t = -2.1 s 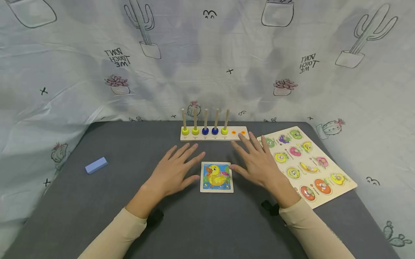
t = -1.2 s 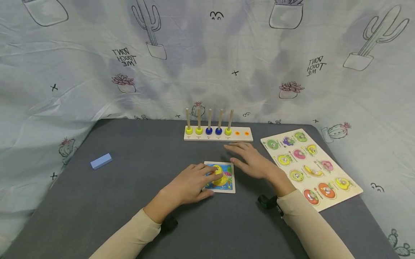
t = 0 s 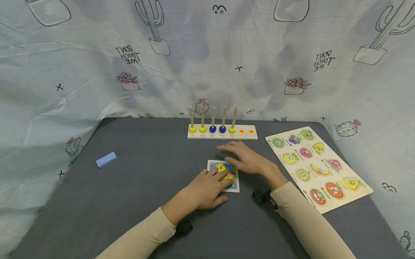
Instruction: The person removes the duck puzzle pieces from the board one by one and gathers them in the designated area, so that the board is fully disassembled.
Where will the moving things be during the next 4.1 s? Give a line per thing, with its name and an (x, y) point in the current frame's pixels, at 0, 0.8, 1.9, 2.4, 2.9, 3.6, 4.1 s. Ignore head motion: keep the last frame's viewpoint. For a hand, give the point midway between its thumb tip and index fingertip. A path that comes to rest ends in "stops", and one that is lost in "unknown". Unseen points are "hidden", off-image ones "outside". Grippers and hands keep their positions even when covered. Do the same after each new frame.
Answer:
right hand: (220, 154) (213, 162) (212, 165) (217, 166) (217, 165) (215, 165) (213, 164)

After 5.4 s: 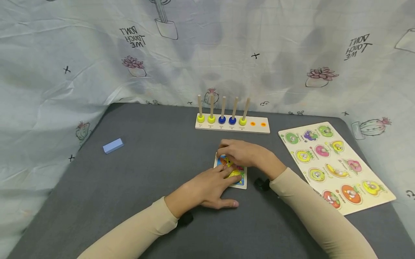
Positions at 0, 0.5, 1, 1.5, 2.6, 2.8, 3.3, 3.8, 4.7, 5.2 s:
blue puzzle piece with orange duck beak: (222, 159) (223, 158) (225, 154) (234, 147) (254, 152) (254, 156) (253, 163) (252, 161) (250, 161) (250, 164)
left hand: (240, 192) (240, 191) (239, 191) (237, 190) (227, 184) stops
right hand: (219, 158) (221, 156) (222, 150) (230, 142) (251, 147) (251, 151) (249, 158) (247, 160) (247, 158) (240, 155)

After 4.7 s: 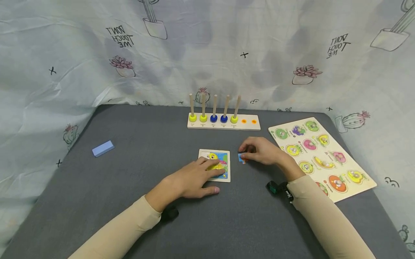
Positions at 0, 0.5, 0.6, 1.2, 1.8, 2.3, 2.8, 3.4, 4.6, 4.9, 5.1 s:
puzzle piece with yellow duck head: (214, 156) (214, 156) (214, 156) (214, 156) (214, 156) (215, 159) (215, 159) (215, 156) (223, 147) (229, 145) (234, 148)
right hand: (239, 155) (233, 152) (230, 152) (218, 150) (208, 152) (206, 155) (204, 155) (207, 154) (216, 143) (223, 142) (228, 143)

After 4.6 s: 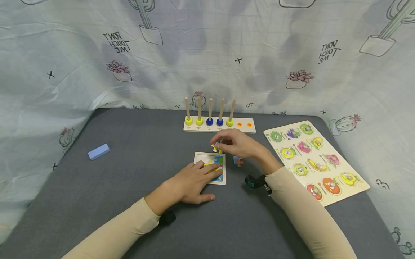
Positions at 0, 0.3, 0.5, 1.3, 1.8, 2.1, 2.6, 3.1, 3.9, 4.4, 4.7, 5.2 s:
puzzle piece with yellow duck head: (217, 149) (222, 147) (229, 149) (248, 155) (249, 161) (249, 160) (249, 160) (249, 161) stops
right hand: (212, 146) (218, 144) (223, 146) (244, 152) (245, 157) (245, 158) (247, 159) (248, 161) (243, 156) (228, 156) (222, 155) (215, 154)

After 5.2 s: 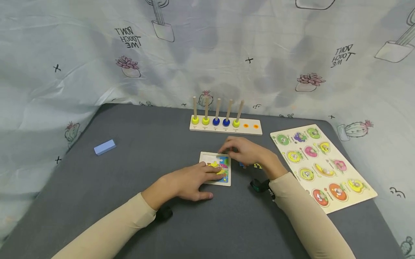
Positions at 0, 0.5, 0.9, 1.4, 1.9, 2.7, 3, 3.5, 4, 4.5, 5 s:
blue and green corner puzzle piece: (224, 160) (225, 160) (225, 160) (225, 160) (225, 160) (231, 161) (238, 160) (256, 159) (269, 163) (274, 166) (273, 167)
right hand: (221, 155) (220, 158) (222, 159) (222, 159) (223, 158) (228, 156) (235, 156) (252, 155) (267, 158) (271, 162) (271, 163)

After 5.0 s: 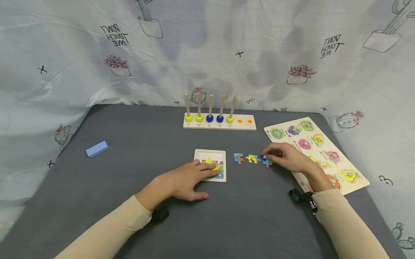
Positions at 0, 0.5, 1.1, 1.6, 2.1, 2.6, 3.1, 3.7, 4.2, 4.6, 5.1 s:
right hand: (265, 158) (264, 157) (266, 157) (262, 155) (254, 155) (241, 151) (228, 151) (215, 152) (208, 153) (204, 155) (198, 158)

